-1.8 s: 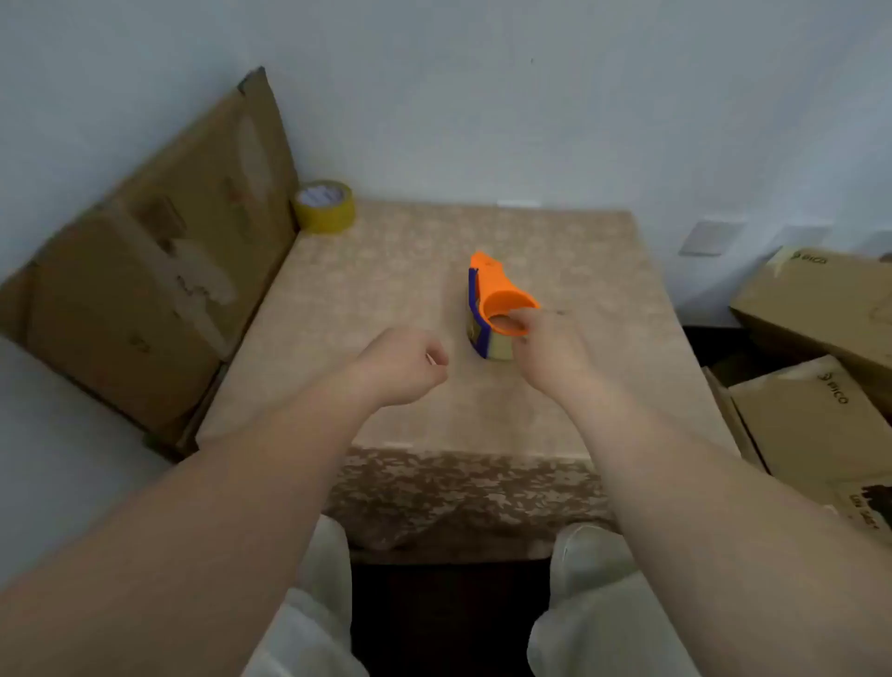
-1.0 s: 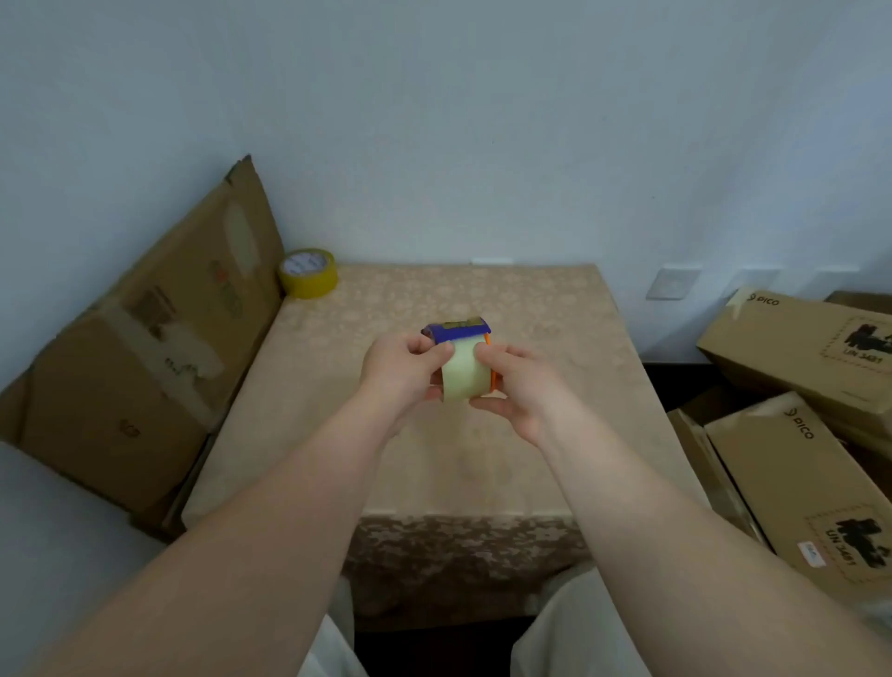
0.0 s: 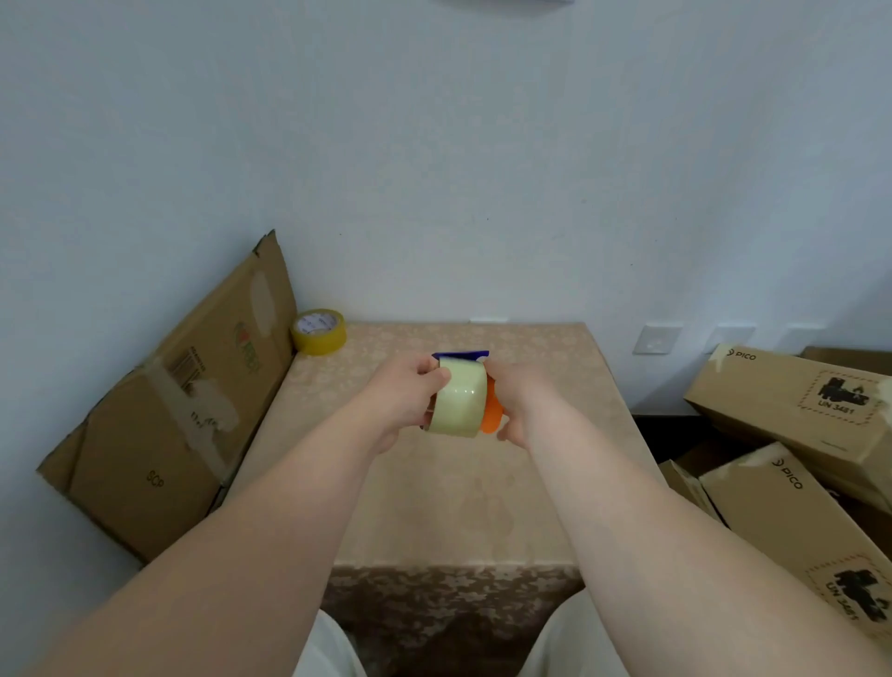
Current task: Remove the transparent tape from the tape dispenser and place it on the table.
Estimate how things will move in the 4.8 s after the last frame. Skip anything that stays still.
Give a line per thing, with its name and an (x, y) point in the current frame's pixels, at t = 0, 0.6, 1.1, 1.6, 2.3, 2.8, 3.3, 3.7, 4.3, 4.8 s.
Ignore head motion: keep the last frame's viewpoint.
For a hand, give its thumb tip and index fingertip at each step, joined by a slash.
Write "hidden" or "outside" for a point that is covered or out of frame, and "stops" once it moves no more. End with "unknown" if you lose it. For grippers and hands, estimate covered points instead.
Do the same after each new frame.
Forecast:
orange and blue tape dispenser: (488, 394) (472, 404) (487, 397) (486, 420) (494, 450) stops
transparent tape roll: (457, 396) (443, 407) (407, 385) (408, 404) (456, 385) (445, 382) (452, 400) (454, 406) (458, 410) (464, 384)
left hand: (448, 371)/(453, 384) (428, 380)/(442, 376) (386, 373)/(398, 363) (390, 383)/(401, 379) (446, 375)/(450, 372) (440, 376)/(448, 373) (438, 402)/(448, 394) (449, 398)/(448, 396) (458, 387)/(456, 394) (458, 370)/(455, 374)
right hand: (481, 368)/(471, 382) (480, 390)/(464, 370) (494, 422)/(487, 363) (492, 457)/(483, 454) (447, 382)/(442, 373) (446, 406)/(455, 398) (497, 357)/(511, 347) (506, 359)/(511, 360) (514, 351)/(522, 356) (511, 370)/(513, 380)

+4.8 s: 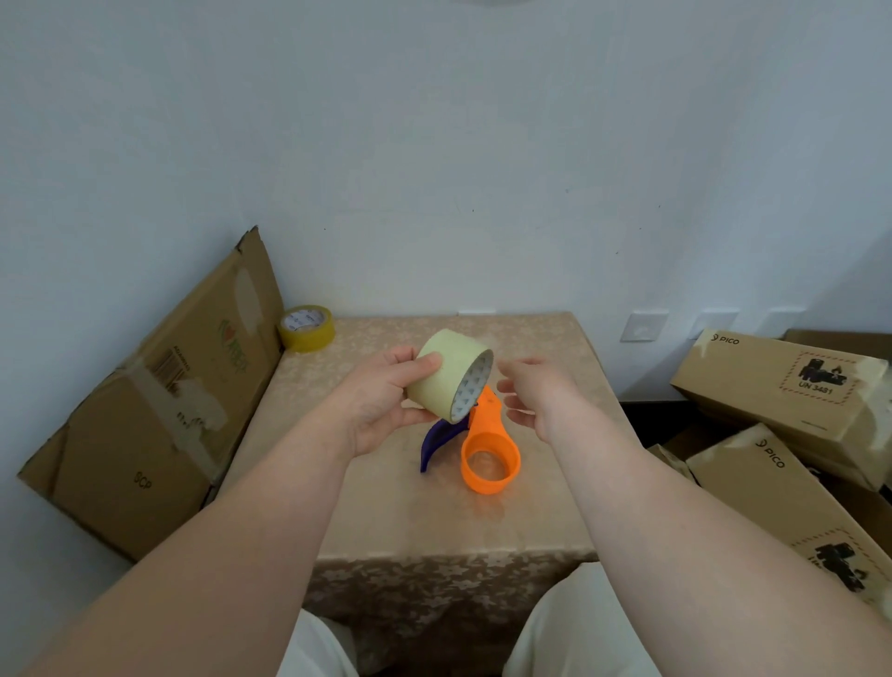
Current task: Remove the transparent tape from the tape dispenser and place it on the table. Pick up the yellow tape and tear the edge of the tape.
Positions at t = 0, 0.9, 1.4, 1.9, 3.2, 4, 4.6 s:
transparent tape roll: (452, 375) (460, 383) (469, 379) (464, 372) (550, 317) stops
yellow tape roll: (305, 328) (305, 328) (305, 328) (305, 328) (305, 328) (307, 323) (365, 335)
left hand: (444, 361)/(441, 365) (463, 379)/(469, 368) (465, 368)/(463, 367) (454, 350)/(458, 353) (446, 333)/(453, 333) (316, 349)/(312, 327) (363, 324)/(369, 326)
right hand: (498, 361)/(500, 371) (462, 343)/(463, 341) (481, 342)/(471, 344) (472, 355)/(483, 337) (501, 324)/(497, 324) (389, 379)/(387, 374) (392, 327)/(387, 346)

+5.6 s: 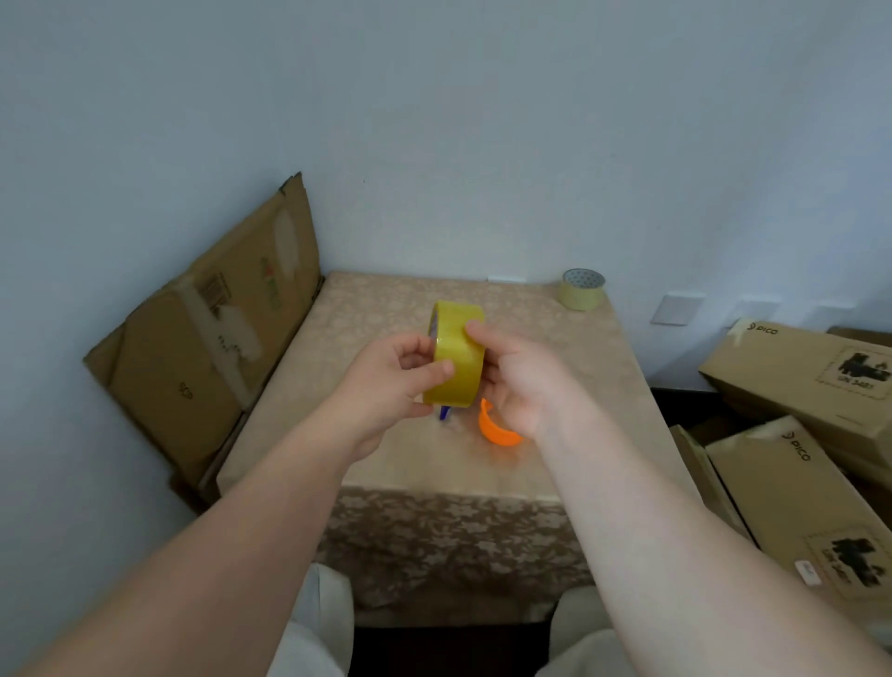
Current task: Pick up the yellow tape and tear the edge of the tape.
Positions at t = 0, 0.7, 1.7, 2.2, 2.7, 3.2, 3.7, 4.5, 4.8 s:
yellow tape roll: (456, 355) (453, 376) (449, 398) (448, 399) (434, 374) (431, 398) (425, 401) (429, 409) (433, 446)
left hand: (456, 363)/(456, 359) (458, 417)/(443, 412) (453, 422)/(447, 398) (463, 406)/(452, 391) (448, 446)/(426, 422) (429, 389)/(438, 379) (444, 429)/(438, 357) (441, 430)/(434, 367) (459, 431)/(443, 369)
right hand: (463, 329)/(451, 335) (465, 355)/(455, 360) (484, 371)/(480, 359) (464, 376)/(460, 352) (463, 368)/(468, 364) (461, 380)/(445, 350) (459, 412)/(439, 352) (458, 378)/(460, 384) (473, 369)/(473, 382)

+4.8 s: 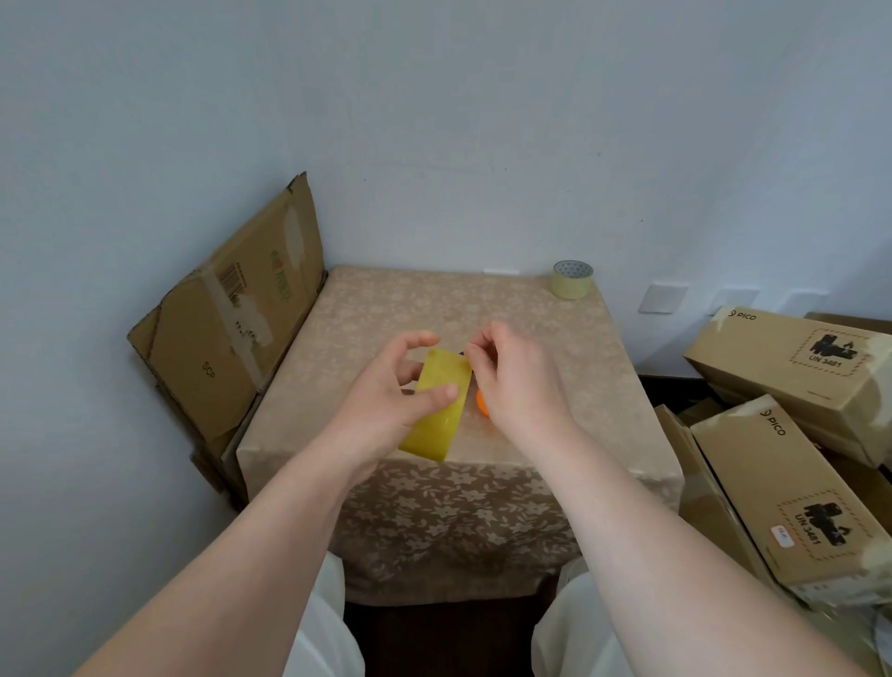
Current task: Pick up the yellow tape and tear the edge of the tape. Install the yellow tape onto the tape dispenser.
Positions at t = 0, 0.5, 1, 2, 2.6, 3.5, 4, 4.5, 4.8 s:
orange and blue tape dispenser: (482, 399) (482, 399) (482, 399) (482, 399) (480, 345) (466, 342) (509, 370) (511, 392) (499, 401)
yellow tape roll: (436, 405) (437, 415) (451, 424) (430, 457) (424, 433) (444, 401) (461, 413) (462, 419) (461, 429)
left hand: (458, 390)/(444, 338) (467, 398)/(462, 347) (474, 420)/(465, 356) (453, 406)/(452, 403) (425, 397)/(423, 388) (427, 352)/(433, 348) (455, 348)/(458, 352) (439, 350)/(438, 344) (431, 352)/(426, 334)
right hand: (469, 339)/(470, 351) (474, 335)/(475, 342) (489, 347)/(478, 336) (504, 350)/(488, 338) (489, 390)/(488, 385) (461, 398)/(447, 376) (480, 349)/(450, 354) (481, 380)/(457, 380) (481, 390)/(451, 385)

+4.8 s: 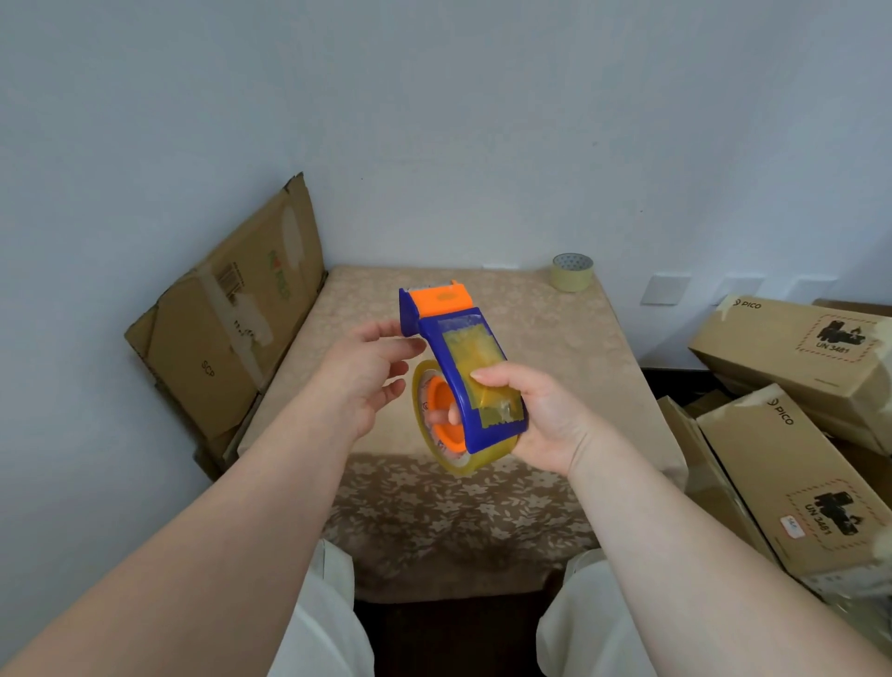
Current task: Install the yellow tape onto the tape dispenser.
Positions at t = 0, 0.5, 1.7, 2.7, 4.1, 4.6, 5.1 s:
orange and blue tape dispenser: (463, 367) (457, 372) (418, 392) (424, 373) (465, 318) (450, 344) (457, 315)
yellow tape roll: (453, 417) (451, 422) (438, 404) (448, 383) (453, 359) (436, 379) (453, 348)
left hand: (424, 343)/(418, 324) (411, 356)/(415, 351) (394, 329)/(398, 343) (342, 280)/(351, 293) (431, 354)/(442, 356) (424, 365)/(422, 360) (427, 340)/(417, 331)
right hand: (473, 377)/(443, 374) (483, 383)/(444, 378) (430, 457)/(434, 414) (427, 399)/(432, 387) (506, 300)/(472, 321) (448, 376)/(463, 370) (467, 349)/(473, 350)

